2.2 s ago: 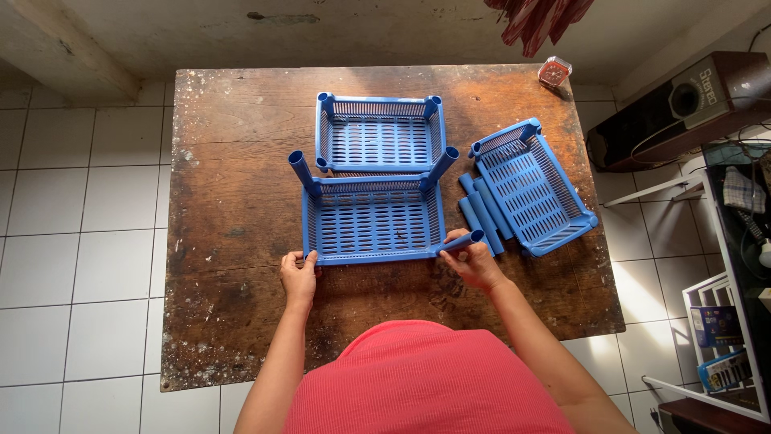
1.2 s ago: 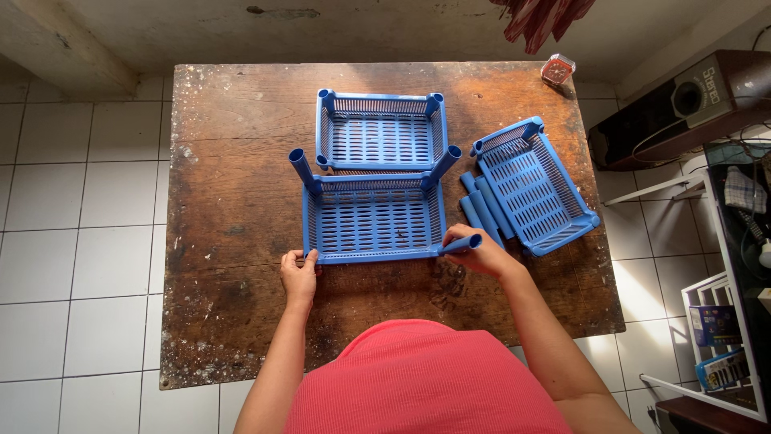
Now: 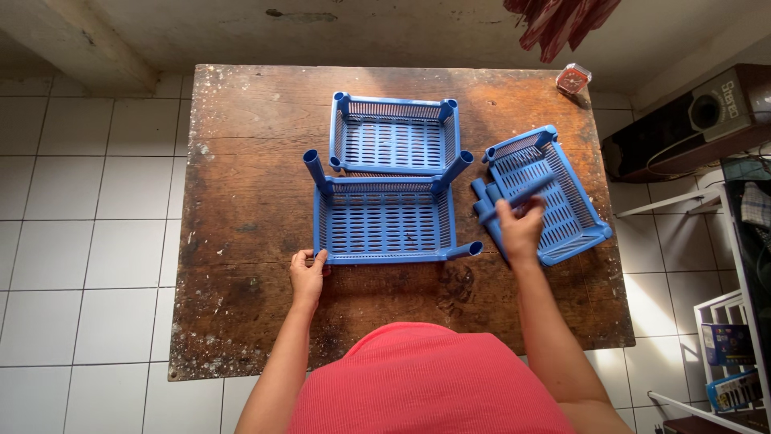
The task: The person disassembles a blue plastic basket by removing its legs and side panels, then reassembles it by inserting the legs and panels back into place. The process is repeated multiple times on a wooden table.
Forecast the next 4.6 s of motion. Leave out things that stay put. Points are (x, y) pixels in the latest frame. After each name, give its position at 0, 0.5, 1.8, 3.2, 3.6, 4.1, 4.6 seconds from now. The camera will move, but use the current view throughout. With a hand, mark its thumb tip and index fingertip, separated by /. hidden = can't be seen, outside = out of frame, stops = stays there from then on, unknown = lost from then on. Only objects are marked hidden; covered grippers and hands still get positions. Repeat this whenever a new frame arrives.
blue slotted basket with open corner sockets: (394, 136) (394, 136) (394, 136) (396, 177) (398, 193) (396, 198) (399, 200)
blue plastic tube leg: (518, 197) (336, 231) (317, 258) (317, 258) hidden hidden hidden
left hand: (324, 251)/(322, 256) (325, 267)/(317, 250) (327, 267)/(320, 256) (268, 231)/(289, 209) (308, 221)/(308, 201) (309, 227)/(313, 211) (316, 232)/(317, 216)
right hand: (501, 199)/(516, 197) (322, 248)/(324, 237) (396, 197)/(385, 180) (496, 187)/(498, 193) (488, 204)/(495, 214) (477, 214)/(488, 224) (480, 205)/(489, 219)

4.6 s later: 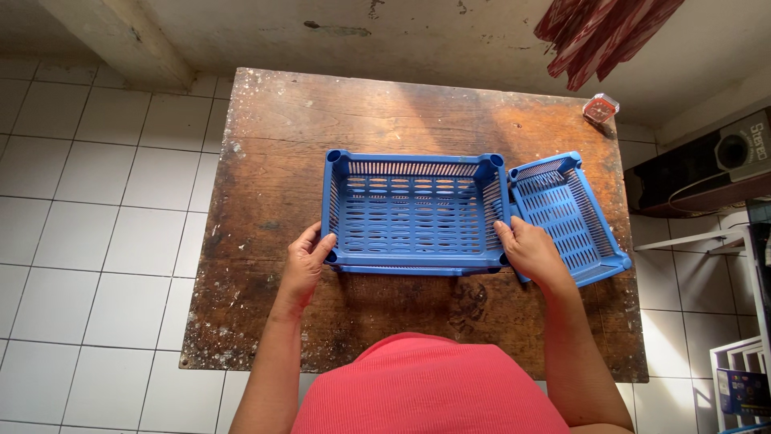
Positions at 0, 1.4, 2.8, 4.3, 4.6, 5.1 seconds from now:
blue plastic tube leg: hidden hidden hidden (563, 130) (539, 126) (526, 137)
left hand: (333, 235)/(335, 220) (423, 280)/(400, 221) (479, 271)/(478, 258) (367, 237)/(327, 198) (360, 234)/(324, 201) (357, 233)/(326, 202)
right hand: (496, 223)/(504, 238) (498, 245)/(506, 258) (479, 167)/(486, 152) (541, 137)/(554, 133) (517, 134)/(538, 118) (502, 149)/(525, 133)

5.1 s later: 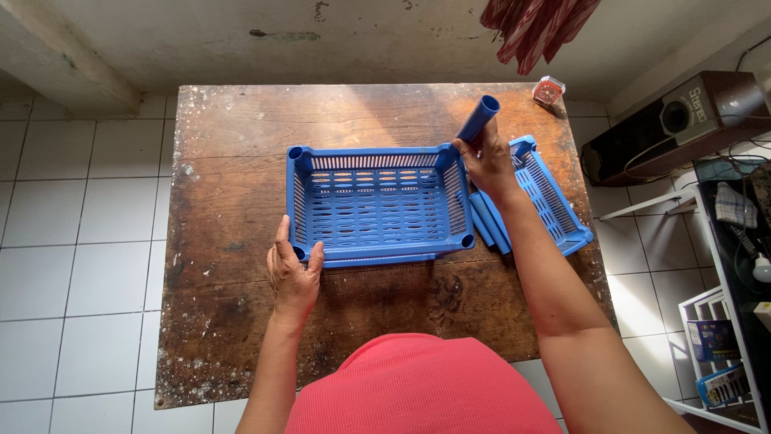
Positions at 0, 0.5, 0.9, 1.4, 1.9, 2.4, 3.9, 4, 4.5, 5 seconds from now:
blue plastic tube leg: (489, 222) (481, 208) (484, 210) (488, 226) (505, 130) (306, 133) (287, 135) stops
blue plastic tube leg: hidden hidden hidden hidden hidden hidden (478, 239) (478, 241) (503, 205) (488, 231)
right hand: (455, 142)/(474, 124) (479, 232)/(485, 215) (470, 236)/(481, 222) (460, 251)/(482, 242) (494, 130)/(495, 124) (298, 150)/(294, 137) (465, 252)/(474, 241) (466, 254)/(478, 241) (486, 232)/(480, 219) (463, 250)/(458, 239)

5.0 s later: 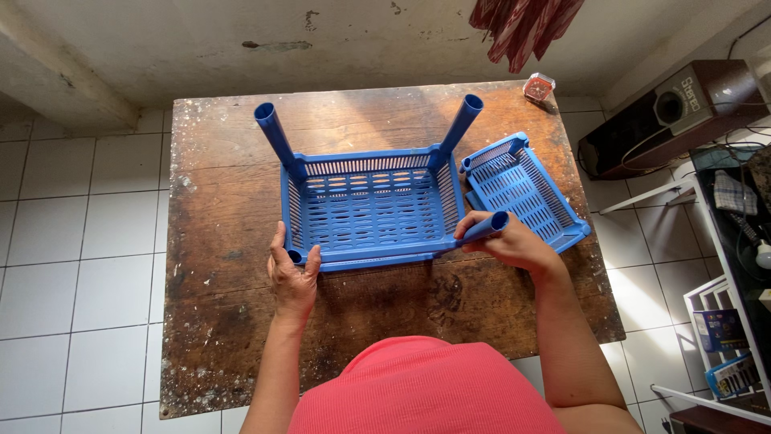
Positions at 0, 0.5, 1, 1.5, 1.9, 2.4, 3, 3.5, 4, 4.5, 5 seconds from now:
blue slotted basket with capped corners: (525, 194) (525, 194) (525, 194) (525, 194) (525, 194) (525, 194) (525, 194) (525, 194) (532, 191) (550, 119) (418, 119)
blue plastic tube leg: (476, 204) (476, 204) (485, 208) (485, 209) (475, 219) (445, 193) (288, 248) (279, 254) stops
left hand: (320, 249)/(281, 224) (318, 248)/(280, 225) (321, 248)/(283, 225) (319, 249)/(282, 227) (319, 250)/(280, 227) (325, 261)/(280, 226) (325, 260)/(294, 231) (322, 266)/(278, 233) (326, 260)/(289, 225) (322, 272)/(275, 223) (260, 266)/(230, 198)
right hand: (459, 248)/(453, 239) (486, 234)/(485, 219) (476, 236)/(483, 229) (472, 233)/(492, 221) (471, 237)/(482, 230) (422, 214)/(423, 195) (287, 265)/(285, 245) (327, 299)/(304, 245) (504, 227)/(520, 197) (543, 181)/(541, 183) (477, 186)/(469, 181)

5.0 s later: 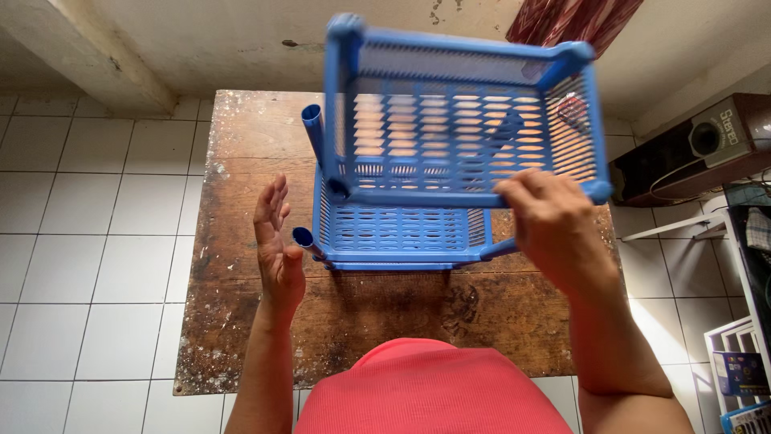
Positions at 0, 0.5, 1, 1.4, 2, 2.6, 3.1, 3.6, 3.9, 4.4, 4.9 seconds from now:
blue slotted basket with capped corners: (458, 123) (419, 158) (411, 167) (406, 162) (407, 161) (408, 162) (411, 162) (410, 166) stops
left hand: (295, 250)/(270, 184) (322, 242)/(290, 190) (331, 251)/(275, 205) (322, 238)/(280, 195) (316, 239)/(278, 198) (331, 240)/(301, 206) (326, 241)/(305, 212) (318, 235)/(303, 211) (323, 240)/(305, 214) (311, 238)/(306, 201) (331, 101)/(329, 71)
right hand: (509, 193)/(501, 188) (484, 226)/(460, 211) (480, 234)/(450, 218) (471, 231)/(447, 218) (474, 223)/(449, 216) (494, 241)/(513, 191) (527, 243)/(523, 221) (523, 249)/(526, 218) (558, 227)/(524, 214) (577, 159)/(565, 138) (509, 98)/(505, 90)

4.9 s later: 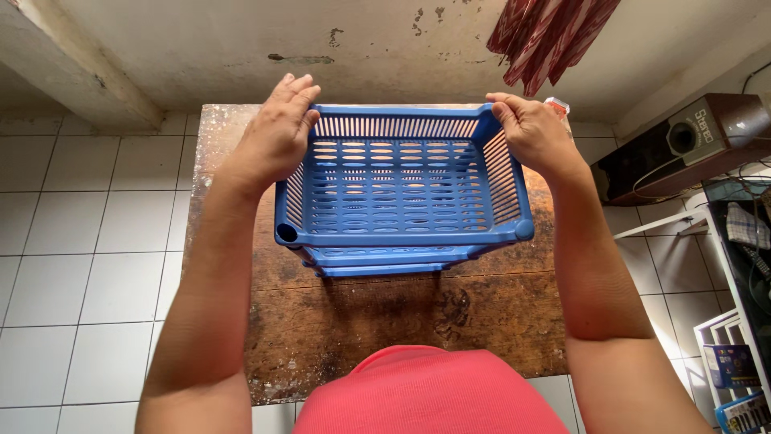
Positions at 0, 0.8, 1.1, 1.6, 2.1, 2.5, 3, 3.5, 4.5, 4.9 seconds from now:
blue slotted basket with feet: (383, 270) (383, 270) (383, 270) (383, 270) (406, 266) (381, 253) (423, 273) (437, 257) (398, 246) (395, 238)
blue slotted basket with open corner sockets: (387, 256) (387, 256) (387, 256) (387, 256) (418, 252) (389, 242) (433, 263) (432, 248) (404, 217) (401, 211)
blue slotted basket with capped corners: (401, 176) (401, 174) (402, 181) (404, 181) (420, 171) (425, 167) (445, 155) (418, 173) (410, 136) (408, 134)
left hand: (318, 111)/(316, 81) (296, 194)/(273, 153) (349, 201)/(297, 145) (352, 207)/(310, 155) (375, 223)/(408, 216) (371, 168)/(357, 125) (407, 264)/(405, 229) (293, 163)/(298, 127) (328, 204)/(320, 186) (331, 202)/(308, 170)
right hand: (494, 104)/(490, 96) (498, 101)/(480, 99) (465, 186)/(495, 130) (476, 177)/(508, 123) (517, 121)/(507, 113) (540, 193)/(537, 187) (534, 223)/(534, 215) (367, 296)/(343, 251) (539, 158)/(516, 147) (535, 156)/(516, 141)

